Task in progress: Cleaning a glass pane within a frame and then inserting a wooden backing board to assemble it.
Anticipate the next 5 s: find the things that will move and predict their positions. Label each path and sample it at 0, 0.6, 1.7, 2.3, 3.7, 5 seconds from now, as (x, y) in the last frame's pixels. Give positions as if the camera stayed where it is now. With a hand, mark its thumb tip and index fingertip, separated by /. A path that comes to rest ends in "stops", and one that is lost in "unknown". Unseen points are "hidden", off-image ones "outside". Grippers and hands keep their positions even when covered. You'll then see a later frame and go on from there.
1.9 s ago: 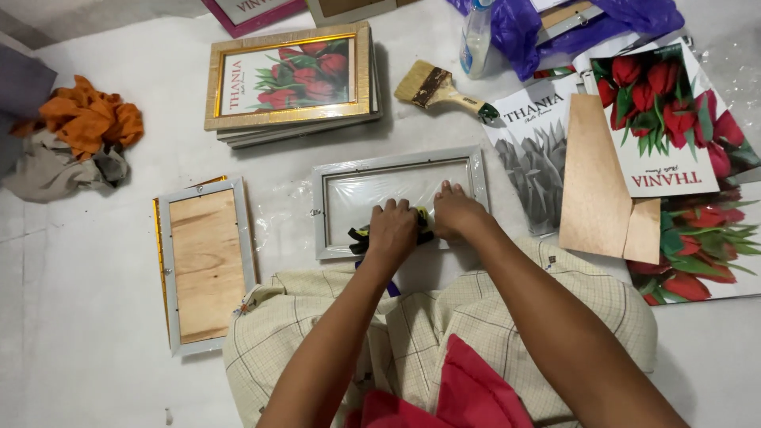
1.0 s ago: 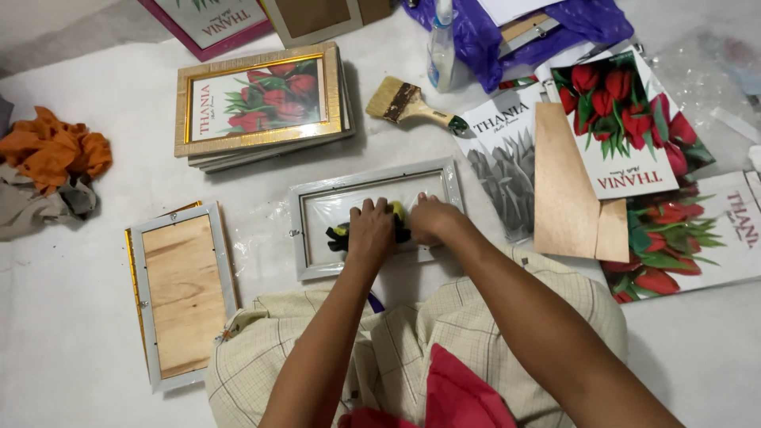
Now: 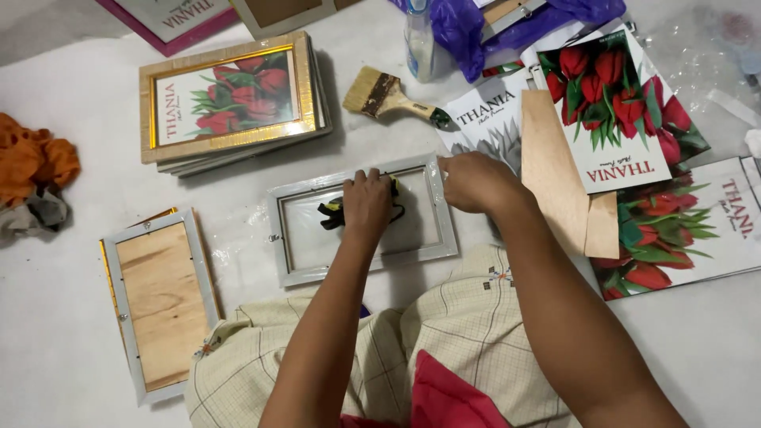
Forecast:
yellow and black cloth: (361, 204) (382, 244) (388, 217) (394, 218) (388, 220) (357, 218)
left hand: (384, 197)/(383, 186) (401, 240)/(400, 234) (414, 220)/(411, 208) (409, 214)/(412, 203) (412, 217)/(407, 204) (362, 215)/(363, 196)
right hand: (455, 179)/(441, 172) (463, 189)/(443, 179) (453, 183)/(438, 177) (453, 181)/(438, 180) (457, 188)/(439, 178) (432, 208)/(421, 195)

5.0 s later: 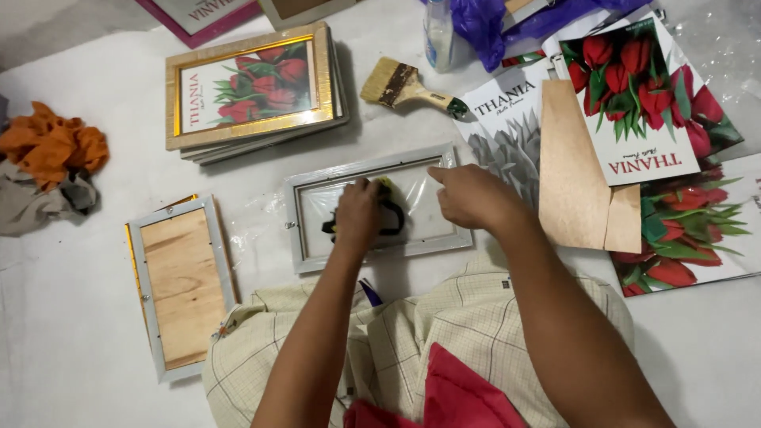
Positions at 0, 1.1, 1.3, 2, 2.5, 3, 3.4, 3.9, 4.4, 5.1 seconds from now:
yellow and black cloth: (370, 209) (341, 222) (366, 218) (406, 91) (389, 61) stops
silver picture frame with glass pane: (378, 208) (378, 208) (378, 208) (378, 208) (378, 208) (378, 208) (378, 208) (373, 197) (382, 192) (378, 184)
left hand: (375, 204)/(376, 185) (336, 214)/(328, 210) (371, 209)/(362, 202) (410, 110)/(414, 40) (335, 258)/(318, 213) (316, 308)/(306, 275) (295, 314)/(279, 271) (305, 233)/(294, 215) (302, 215)/(282, 215) (307, 215)/(289, 214)
right hand: (445, 193)/(435, 181) (461, 176)/(451, 153) (458, 174)/(445, 156) (457, 177)/(446, 164) (443, 207)/(439, 187) (441, 223)/(437, 204) (413, 250)/(408, 221) (433, 205)/(435, 188) (462, 168)/(478, 163) (449, 164)/(461, 150)

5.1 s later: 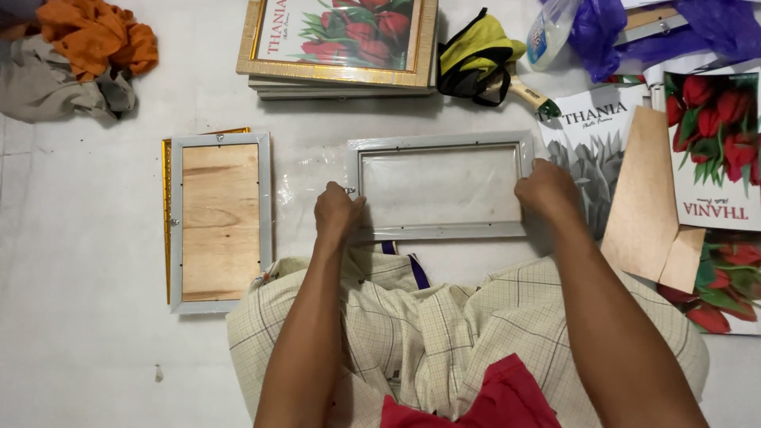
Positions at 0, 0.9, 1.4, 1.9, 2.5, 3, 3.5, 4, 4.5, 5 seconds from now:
grayscale tulip insert sheet with white back: (591, 152) (591, 152) (591, 152) (591, 152) (591, 152) (591, 152) (611, 157) (734, 76) (596, 75) (440, 202)
wooden backing boards: (648, 204) (648, 204) (648, 204) (657, 168) (660, 190) (737, 268) stops
red tulip insert sheet: (713, 151) (713, 151) (713, 151) (713, 151) (729, 156) (754, 143) stops
left hand: (364, 202)/(341, 197) (360, 200)/(345, 194) (364, 205)/(347, 198) (371, 201)/(348, 180) (376, 204)/(355, 182) (378, 203)/(358, 181) (379, 201)/(359, 180) (376, 197)/(356, 175) (387, 190)/(373, 177) (407, 207)/(403, 191)
right hand: (526, 184)/(535, 173) (484, 212)/(491, 177) (481, 215)/(490, 180) (630, 192)/(671, 181) (582, 189)/(591, 172) (568, 204)/(641, 169) (603, 196)/(629, 188) (727, 131)/(716, 144) (612, 105)/(606, 127) (496, 192)/(481, 192)

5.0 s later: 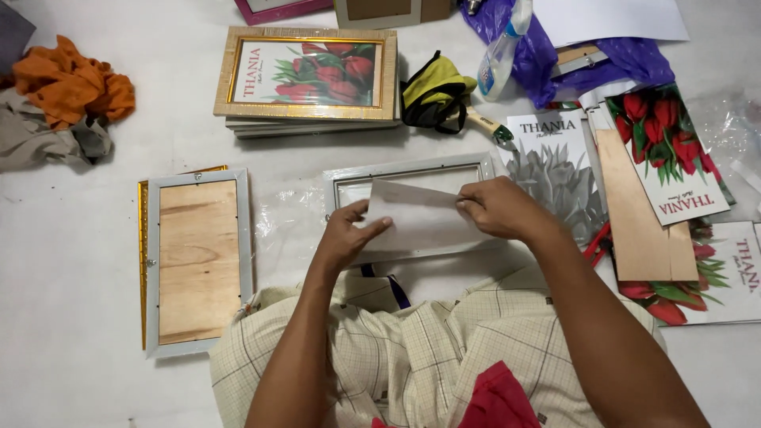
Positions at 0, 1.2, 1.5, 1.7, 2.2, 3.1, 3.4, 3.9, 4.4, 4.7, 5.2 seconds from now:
grayscale tulip insert sheet with white back: (419, 219) (409, 218) (408, 204) stops
left hand: (389, 224)/(384, 210) (383, 242)/(360, 211) (388, 231)/(359, 198) (378, 231)/(351, 194) (377, 236)/(352, 193) (377, 242)/(352, 196) (377, 242)/(352, 198) (375, 243)/(352, 197) (375, 242)/(352, 197) (372, 238)/(344, 196) (242, 200)/(206, 192)
right hand: (469, 205)/(455, 207) (461, 218)/(466, 182) (444, 227)/(440, 205) (446, 230)/(441, 207) (450, 220)/(442, 192) (456, 226)/(447, 178) (454, 230)/(448, 181) (454, 230)/(448, 180) (454, 231)/(450, 180) (453, 231)/(450, 179) (459, 219)/(468, 181)

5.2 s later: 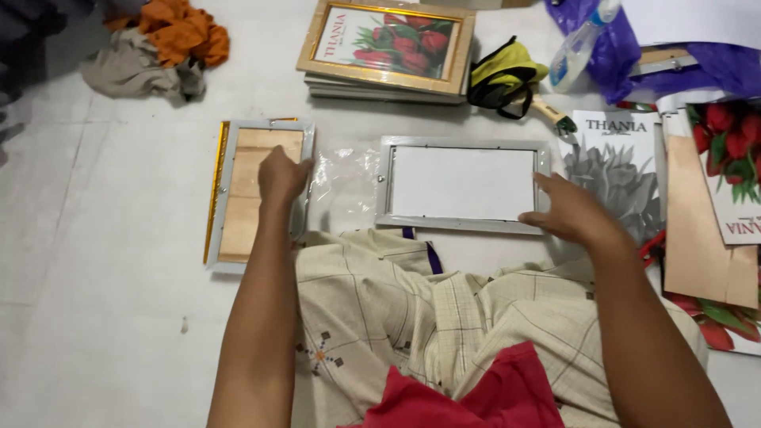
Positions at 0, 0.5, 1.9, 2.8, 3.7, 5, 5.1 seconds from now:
clear plastic wrap: (347, 182) (347, 182) (433, 176) (463, 188) (471, 190) stops
left hand: (313, 166)/(282, 154) (293, 178)/(264, 180) (430, 174)/(425, 178) (392, 191)/(381, 181) (394, 190)/(387, 183) (392, 192)/(393, 187) (393, 190)/(394, 188)
right hand: (523, 214)/(539, 178) (512, 218)/(525, 183) (459, 212)/(471, 176) (529, 165)/(528, 174) (551, 202)/(552, 206) (532, 188)/(569, 187) (532, 188)/(568, 187)

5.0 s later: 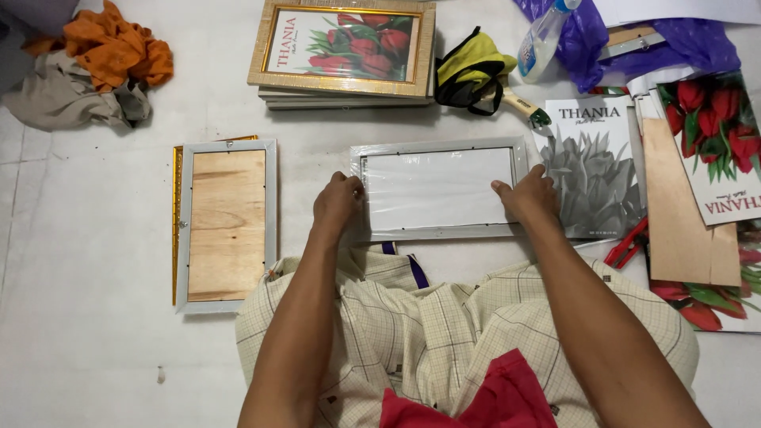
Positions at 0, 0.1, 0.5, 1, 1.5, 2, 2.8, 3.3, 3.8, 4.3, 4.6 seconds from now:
left hand: (357, 199)/(359, 193) (358, 197)/(359, 194) (360, 199)/(361, 195) (370, 193)/(359, 170) (355, 194)/(351, 167) (358, 200)/(358, 198) (386, 217)/(383, 189) (358, 200)/(330, 174) (361, 200)/(334, 174) (402, 218)/(372, 175) (407, 227)/(373, 175)
right hand: (497, 181)/(534, 177) (498, 182)/(534, 177) (458, 191)/(485, 147) (441, 224)/(446, 183) (452, 226)/(456, 180) (455, 225)/(457, 179) (458, 222)/(464, 178) (463, 225)/(467, 175) (468, 220)/(474, 179) (463, 224)/(479, 175) (442, 227)/(458, 177)

